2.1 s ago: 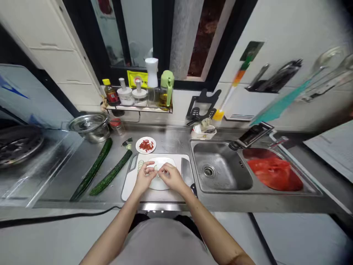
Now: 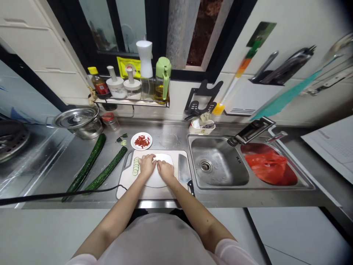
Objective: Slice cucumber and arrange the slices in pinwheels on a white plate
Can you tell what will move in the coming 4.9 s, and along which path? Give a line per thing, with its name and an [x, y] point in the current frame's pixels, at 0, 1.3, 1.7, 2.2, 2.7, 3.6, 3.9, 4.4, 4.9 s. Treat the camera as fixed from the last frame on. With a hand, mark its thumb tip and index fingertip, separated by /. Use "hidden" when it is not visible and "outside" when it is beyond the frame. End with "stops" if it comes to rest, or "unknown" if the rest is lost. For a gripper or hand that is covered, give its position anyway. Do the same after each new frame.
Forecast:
left hand: [155, 160]/[156, 157] [156, 156]/[157, 152] [156, 156]/[157, 152] [155, 156]/[156, 152] [156, 156]/[157, 152] [145, 159]/[144, 153] [132, 173]/[131, 170] [134, 174]/[132, 173] [140, 169]/[138, 166]
right hand: [158, 163]/[158, 164] [159, 160]/[159, 159] [159, 161]/[158, 159] [159, 162]/[158, 159] [159, 161]/[158, 159] [162, 161]/[161, 157] [172, 169]/[169, 167] [175, 176]/[172, 175] [165, 171]/[164, 168]

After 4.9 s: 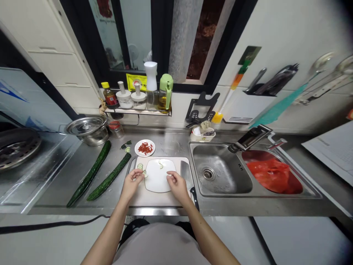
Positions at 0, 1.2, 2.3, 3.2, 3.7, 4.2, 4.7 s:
thin cucumber slice: [145, 174] [159, 169] [160, 171] [161, 165] stops
left hand: [144, 174]/[142, 172] [159, 171]/[157, 163] [159, 169]/[156, 168] [157, 164]/[158, 163] [157, 164]/[157, 162] [159, 163]/[158, 163] [159, 162]/[158, 163]
right hand: [168, 176]/[166, 173] [162, 171]/[161, 172] [164, 170]/[162, 170] [164, 161]/[162, 162] [163, 162]/[162, 162] [166, 160]/[166, 160] [165, 161]/[166, 161]

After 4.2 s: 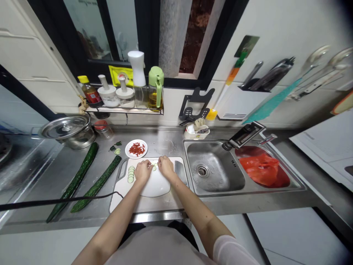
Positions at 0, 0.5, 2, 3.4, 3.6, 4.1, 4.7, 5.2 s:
thin cucumber slice: [130, 180] [130, 180] hidden [131, 179] [136, 181] [147, 177] [148, 173] [150, 174]
left hand: [152, 165]/[151, 165] [152, 164]/[150, 165] [142, 165]/[141, 163] [130, 180]/[129, 181] [134, 180]/[133, 179] [144, 177]/[143, 173] [145, 175]/[145, 169] [150, 179]/[144, 168]
right hand: [159, 162]/[159, 161] [158, 162]/[159, 162] [168, 163]/[166, 165] [172, 194]/[169, 196] [169, 192]/[168, 195] [151, 177]/[149, 174] [153, 179]/[148, 177] [153, 182]/[151, 182]

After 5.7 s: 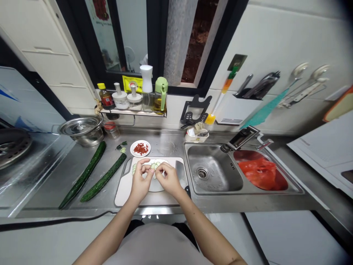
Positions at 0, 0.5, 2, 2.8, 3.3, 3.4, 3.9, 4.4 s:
thin cucumber slice: [154, 169] [157, 174] [166, 176] stops
left hand: [155, 168]/[150, 161] [156, 169]/[152, 161] [164, 173]/[165, 172] stops
right hand: [157, 170]/[157, 174] [159, 171]/[159, 174] [168, 178]/[167, 177] stops

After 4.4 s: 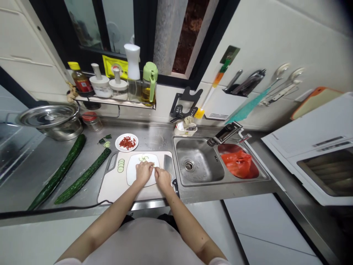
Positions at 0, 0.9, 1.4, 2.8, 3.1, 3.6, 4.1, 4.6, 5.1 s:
thin cucumber slice: [120, 170] [120, 170] [120, 170] [135, 167] [138, 166] [139, 167] [138, 169] stops
left hand: [152, 166]/[154, 164] [120, 174]/[121, 170] [120, 169]/[116, 170] [134, 167]/[131, 165] [140, 167]/[137, 164] [139, 164]/[138, 159] [139, 167]/[133, 158] [140, 168]/[133, 158] [140, 167]/[137, 161]
right hand: [156, 171]/[155, 171] [168, 174]/[167, 172] [162, 176]/[160, 174] [146, 167]/[143, 163] [141, 166]/[139, 168] [142, 167]/[139, 165] [141, 169]/[140, 171] stops

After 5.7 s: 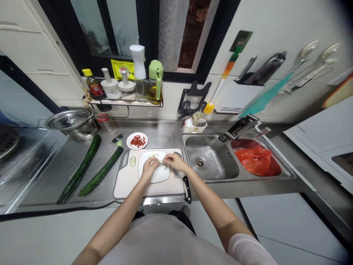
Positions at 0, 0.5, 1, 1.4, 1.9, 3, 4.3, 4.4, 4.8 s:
left hand: [161, 160]/[157, 160] [160, 165]/[158, 164] [161, 166]/[161, 164] [161, 164]/[160, 164] [162, 164]/[161, 164] [163, 164]/[162, 164] [158, 162]/[159, 162] [157, 164]/[157, 164] [143, 168]/[144, 169]
right hand: [164, 161]/[164, 162] [167, 163]/[164, 162] [166, 162]/[165, 162] [167, 161]/[166, 162] [167, 161]/[166, 162] [168, 162]/[167, 162] [173, 161]/[170, 161] [173, 161]/[170, 161] [173, 166]/[170, 166]

